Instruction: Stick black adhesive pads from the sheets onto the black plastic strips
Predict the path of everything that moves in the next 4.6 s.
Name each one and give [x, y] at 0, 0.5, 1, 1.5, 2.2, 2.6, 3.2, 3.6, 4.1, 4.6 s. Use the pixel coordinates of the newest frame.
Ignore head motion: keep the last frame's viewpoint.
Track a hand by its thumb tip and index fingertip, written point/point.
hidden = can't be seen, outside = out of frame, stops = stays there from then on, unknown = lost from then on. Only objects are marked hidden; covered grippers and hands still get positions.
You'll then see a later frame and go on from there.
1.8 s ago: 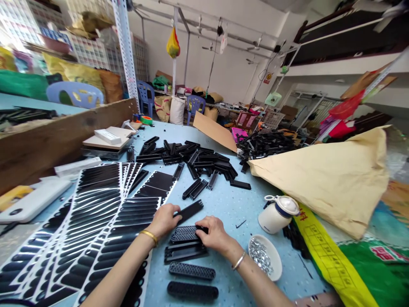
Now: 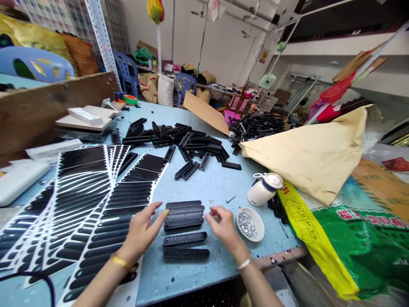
black plastic strip: [185, 210] [185, 210] [186, 213] [187, 215] [187, 216] stops
black plastic strip: [183, 204] [183, 204] [184, 207] [186, 209] stops
black plastic strip: [184, 217] [184, 217] [186, 220] [186, 223] [186, 224] stops
black plastic strip: [184, 224] [184, 224] [186, 226] [186, 231] [187, 232] [189, 231] [188, 236] stops
black plastic strip: [186, 253] [183, 239] [184, 244] [184, 249] [184, 251] [188, 249] [190, 253] stops
white sheet of black adhesive pads: [115, 236] [115, 236] [115, 236] [115, 236] [115, 236] [115, 236] [99, 281] [106, 302] [115, 290] [116, 247]
black adhesive pad: hidden hidden [98, 300] [98, 300] [98, 300] [98, 300] outside outside [116, 302] [164, 222]
left hand: [167, 213]/[164, 205] [164, 246]/[164, 227] [170, 208]/[172, 199] [169, 211]/[170, 200] [168, 211]/[173, 203] [169, 212]/[174, 203] outside outside outside [84, 270]/[84, 256]
right hand: [206, 217]/[206, 211] [198, 242]/[202, 222] [203, 201]/[196, 201] [209, 201]/[201, 200] [200, 197]/[200, 203] [204, 199]/[198, 205] outside/[118, 295] outside outside [158, 213]/[154, 220]

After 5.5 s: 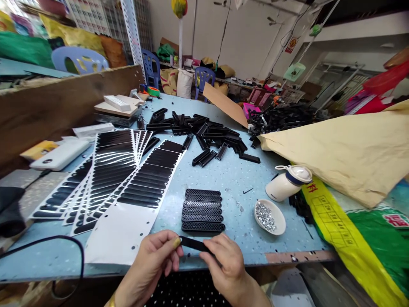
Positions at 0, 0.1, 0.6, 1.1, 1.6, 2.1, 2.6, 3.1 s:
black plastic strip: [203, 227] [203, 227] [199, 237] [197, 240] stops
black adhesive pad: [196, 245] [198, 243] [213, 236] [198, 239] [194, 238] stops
left hand: [183, 238]/[180, 253] [182, 236]/[182, 244] [180, 237]/[182, 232] [178, 240]/[182, 233] [178, 238]/[182, 231] [178, 238]/[183, 229] [180, 240]/[188, 232] [180, 239]/[187, 233]
right hand: [206, 251]/[199, 245] [211, 248]/[205, 243] [223, 238]/[216, 234] [210, 243]/[202, 236] [208, 240]/[201, 236] [206, 239]/[199, 237] [205, 238]/[199, 235] [206, 240]/[200, 231]

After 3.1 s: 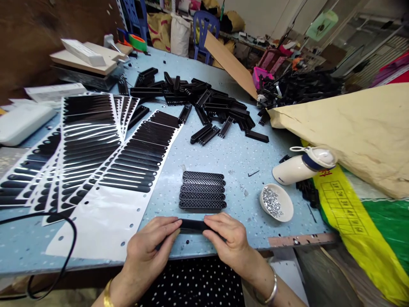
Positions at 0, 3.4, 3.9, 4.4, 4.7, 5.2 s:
black plastic strip: [193, 227] hidden hidden hidden [199, 238] [197, 233]

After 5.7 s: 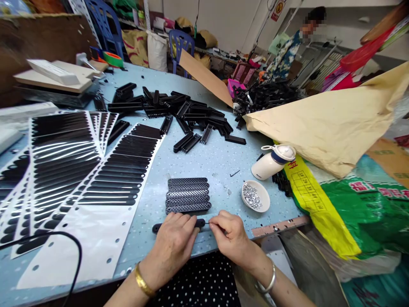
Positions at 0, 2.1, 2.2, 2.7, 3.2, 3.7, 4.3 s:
black plastic strip: [179, 226] hidden [187, 223] [178, 227] [183, 228] stops
right hand: [212, 223]/[207, 230] [212, 224]/[211, 230] [213, 219]/[212, 226] [201, 221]/[203, 226] stops

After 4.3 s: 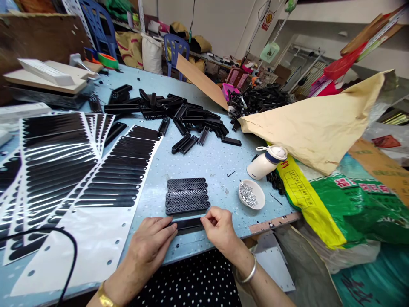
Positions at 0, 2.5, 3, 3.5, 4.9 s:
white sheet of black adhesive pads: [98, 210] hidden [93, 252] [118, 267] [106, 284]

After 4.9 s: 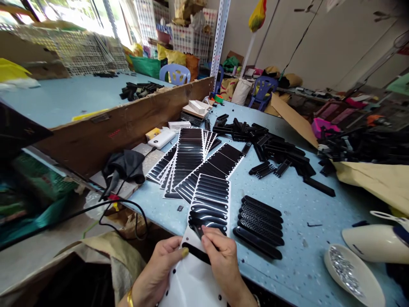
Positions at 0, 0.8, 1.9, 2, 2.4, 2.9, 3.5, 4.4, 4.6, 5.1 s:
black plastic strip: [257, 244] [257, 244] [257, 244] [257, 244] [264, 251] [257, 244] [256, 249] stops
white sheet of black adhesive pads: [203, 239] [206, 236] [216, 209] stops
black adhesive pad: [257, 242] [257, 242] [257, 242] [257, 242] [264, 250] [257, 242] [256, 248] stops
black adhesive pad: [199, 233] [266, 226] [294, 253] [294, 249] [294, 253] [274, 240] [289, 232] [259, 226] stops
left hand: [192, 251]/[196, 247] [196, 224]/[198, 226] [251, 239]/[252, 229] [256, 239]/[257, 229] [265, 240]/[257, 249] [263, 232]/[258, 240] [246, 215]/[240, 210] [242, 221]/[246, 220] unknown
right hand: [205, 237]/[196, 238] [264, 220]/[258, 217] [288, 251]/[284, 249] [289, 247]/[284, 244] [289, 251]/[284, 247] [275, 246]/[272, 240] [298, 240]/[293, 235] [274, 235]/[269, 232] stops

